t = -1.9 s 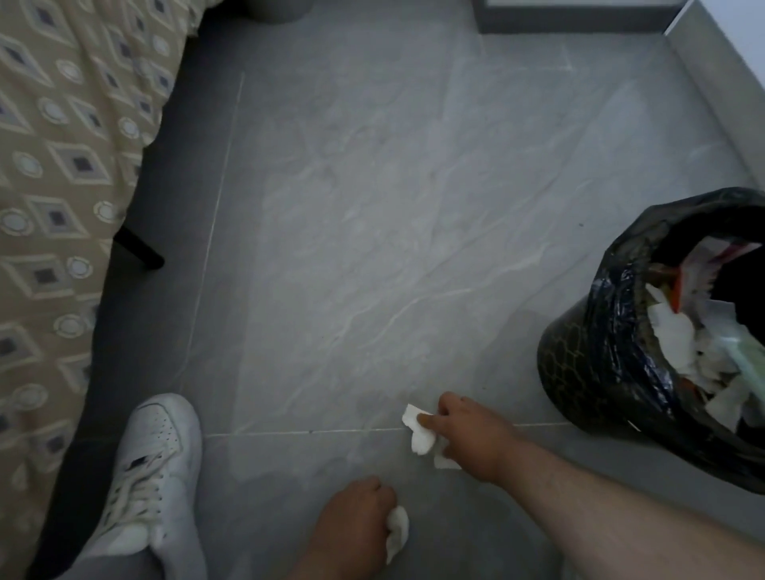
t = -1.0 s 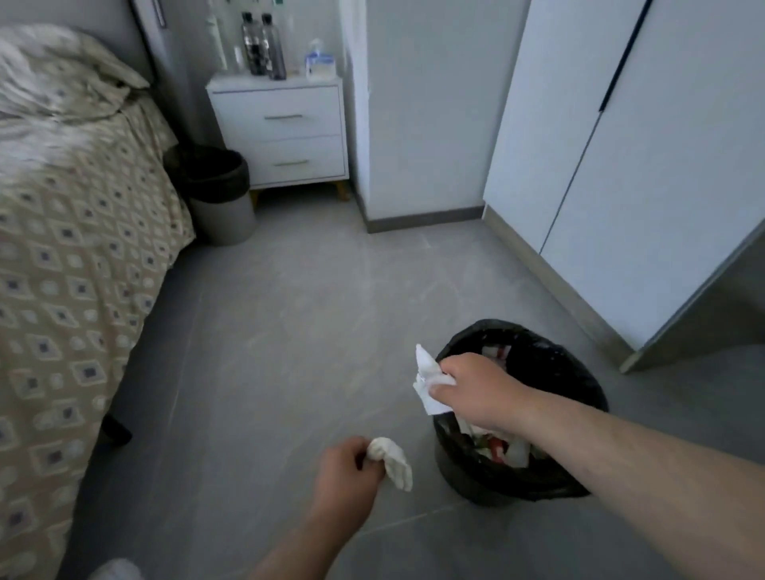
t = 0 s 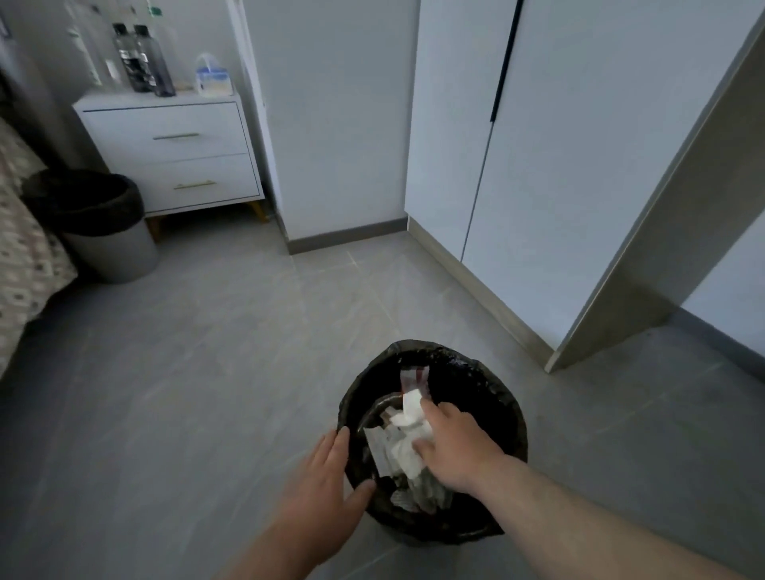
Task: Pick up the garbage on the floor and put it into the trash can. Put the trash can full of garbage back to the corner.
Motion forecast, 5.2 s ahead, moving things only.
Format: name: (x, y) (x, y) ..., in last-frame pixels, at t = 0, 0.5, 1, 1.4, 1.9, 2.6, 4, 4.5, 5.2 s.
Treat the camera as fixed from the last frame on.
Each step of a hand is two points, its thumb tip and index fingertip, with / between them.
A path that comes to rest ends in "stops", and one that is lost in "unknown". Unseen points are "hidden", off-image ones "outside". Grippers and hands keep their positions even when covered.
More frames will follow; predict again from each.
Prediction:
white folded tissue: (412, 421) outside stops
black patterned trash can: (430, 442) (430, 442) (443, 457) (431, 455) (397, 337) hidden hidden outside outside
left hand: (372, 471)/(344, 416) (314, 429)/(302, 400) (354, 391)/(354, 391) (350, 407)/(346, 417) (289, 260)/(284, 267) unknown
right hand: (416, 438)/(421, 397) (398, 392)/(404, 369) (404, 367)/(402, 361) (513, 421)/(511, 441) (526, 272)/(525, 300) unknown

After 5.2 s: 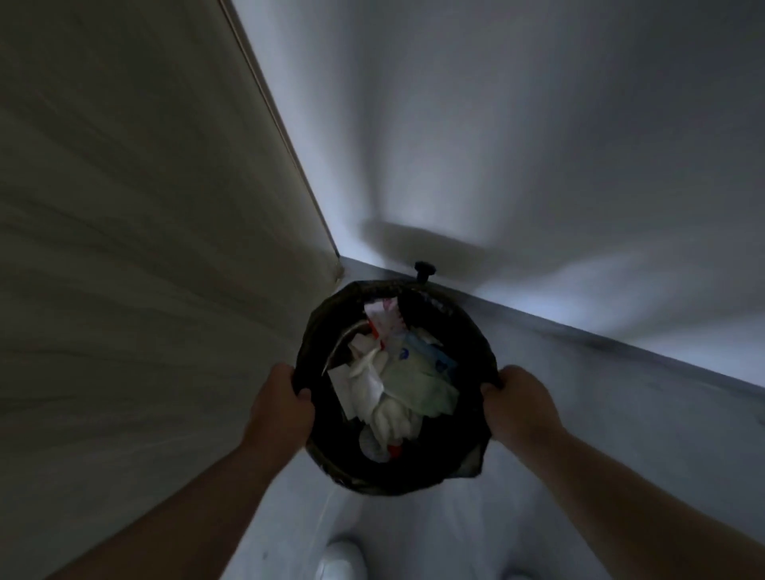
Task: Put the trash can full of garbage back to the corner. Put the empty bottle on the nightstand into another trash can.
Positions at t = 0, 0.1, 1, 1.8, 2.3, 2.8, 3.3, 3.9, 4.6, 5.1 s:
black patterned trash can: (396, 386) (392, 378) (375, 341) (310, 559) (310, 559) hidden hidden hidden hidden hidden
left hand: (299, 390)/(299, 390) (302, 379)/(304, 379) (291, 297)/(298, 303) unknown
right hand: (490, 384)/(491, 398) (480, 377)/(482, 391) (449, 289)/(453, 307) unknown

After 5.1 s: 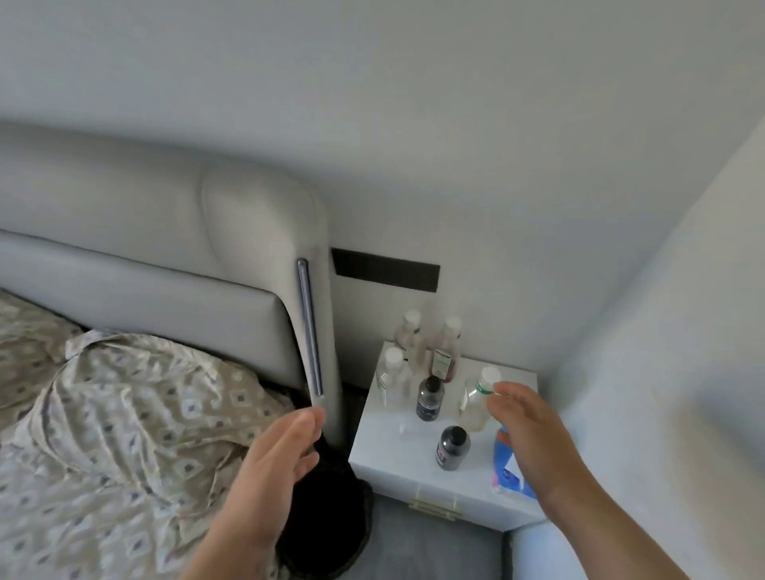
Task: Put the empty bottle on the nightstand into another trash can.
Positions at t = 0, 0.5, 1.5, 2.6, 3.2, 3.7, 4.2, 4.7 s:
dark bottle with black cap: (452, 447) (452, 447) (338, 482) (339, 505) hidden hidden hidden hidden
dark bottle with black cap: (430, 398) (430, 398) (430, 398) (430, 398) (430, 398) (430, 398) (429, 397) (409, 409)
small translucent bottle: (404, 427) (404, 427) (289, 485) hidden hidden hidden hidden hidden
clear bottle with white cap: (393, 378) (393, 378) (393, 378) (393, 378) (393, 378) (393, 378) (394, 375) (354, 407)
left hand: (313, 417)/(329, 415) (407, 409)/(394, 388) (296, 487)/(286, 485) (319, 505)/(311, 497) (309, 466)/(307, 449) (407, 369)/(378, 339) (407, 366)/(397, 354) (360, 391)/(350, 378)
right hand: (487, 402)/(483, 390) (439, 433)/(452, 411) (326, 487)/(329, 463) (326, 510)/(328, 498) (312, 458)/(308, 457) (434, 403)/(431, 395) (418, 388)/(425, 376) (399, 398)/(403, 385)

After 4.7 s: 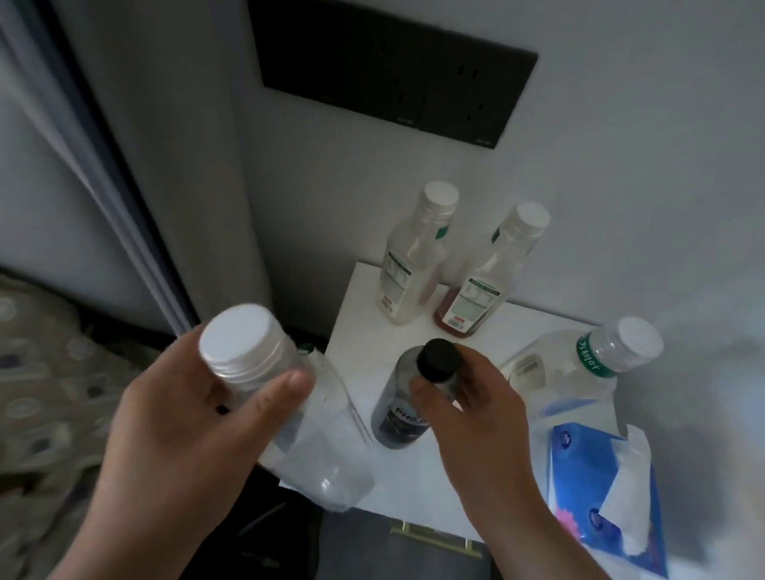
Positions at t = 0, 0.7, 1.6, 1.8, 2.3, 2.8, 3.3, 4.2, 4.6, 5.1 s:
dark bottle with black cap: (414, 395) (235, 529) (272, 508) hidden hidden hidden hidden hidden hidden hidden
clear bottle with white cap: (293, 413) outside (221, 536) (229, 545) (229, 545) hidden hidden hidden hidden hidden
clear bottle with green neck band: (415, 255) (415, 255) (415, 255) (415, 255) (415, 255) (415, 255) (415, 255) (329, 294) (177, 521) (178, 558)
clear bottle with illustrated label: (574, 368) (574, 368) (574, 368) (574, 368) (574, 368) (574, 368) (574, 368) (492, 363) (332, 436) (241, 537)
left hand: (314, 394)/(284, 333) (140, 535)/(109, 536) (219, 522)/(201, 521) (199, 532)/(181, 507) (186, 511)/(176, 489) (317, 435)/(317, 406) (471, 203)/(402, 146) (391, 291)/(342, 248) (151, 529)/(127, 443) (167, 530)/(150, 527)
right hand: (410, 383)/(424, 352) (177, 529)/(184, 511) (242, 519)/(245, 502) (244, 519)/(246, 502) (216, 505)/(222, 497) (403, 467)/(388, 460) (583, 358)/(631, 316) (553, 348)/(552, 312) (297, 409)/(304, 367) (170, 540)/(178, 516)

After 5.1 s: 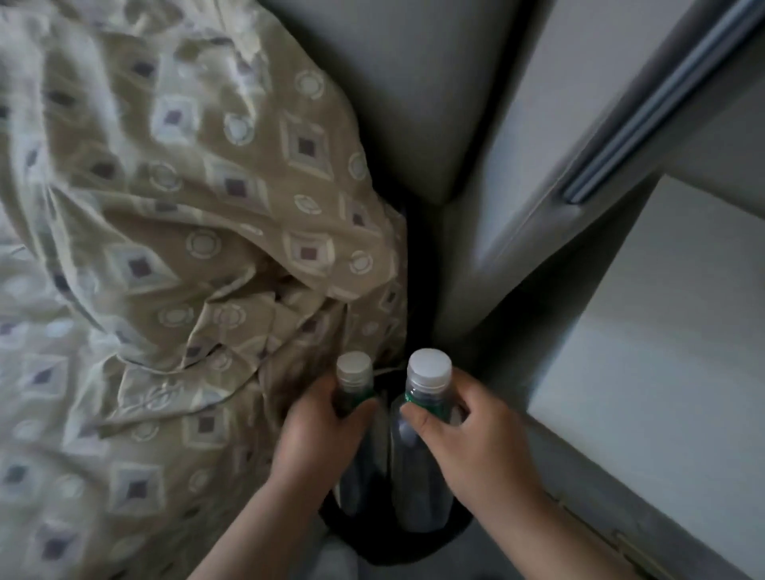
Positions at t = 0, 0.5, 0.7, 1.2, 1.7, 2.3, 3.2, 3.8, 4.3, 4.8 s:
clear bottle with green neck band: (359, 431) (374, 435) (366, 437) (355, 442) hidden hidden (346, 423) stops
clear bottle with illustrated label: (423, 442) (421, 434) (416, 426) (410, 422) (414, 414) (419, 405) stops
clear bottle with brown residue: outside outside outside outside outside outside outside (681, 377) (359, 443) (368, 448)
left hand: (374, 399)/(357, 388) (386, 403)/(350, 388) (374, 404)/(339, 386) (357, 412)/(334, 393) (592, 364)/(571, 331) (747, 475)/(609, 367) (758, 446)/(653, 297) unknown
right hand: (399, 411)/(413, 389) (406, 403)/(419, 389) (402, 399)/(413, 382) (393, 401)/(413, 378) (642, 376)/(637, 357) outside outside (606, 302)/(624, 249) (364, 389)/(367, 375) (390, 429)/(411, 406)

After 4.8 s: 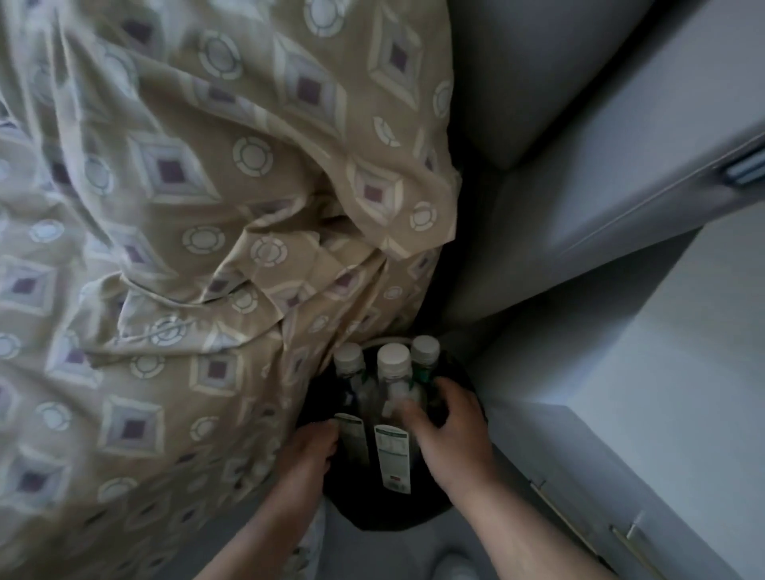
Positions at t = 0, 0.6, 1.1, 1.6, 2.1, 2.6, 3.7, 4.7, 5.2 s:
grey trash can with black liner: (392, 440) (384, 444) (415, 540) hidden hidden hidden hidden hidden hidden
clear bottle with brown residue: (396, 419) (420, 476) stops
left hand: (336, 420)/(347, 428) (301, 435)/(303, 420) (278, 523)/(277, 510) unknown
right hand: (404, 400)/(424, 379) (476, 432)/(460, 429) (576, 487)/(565, 514) unknown

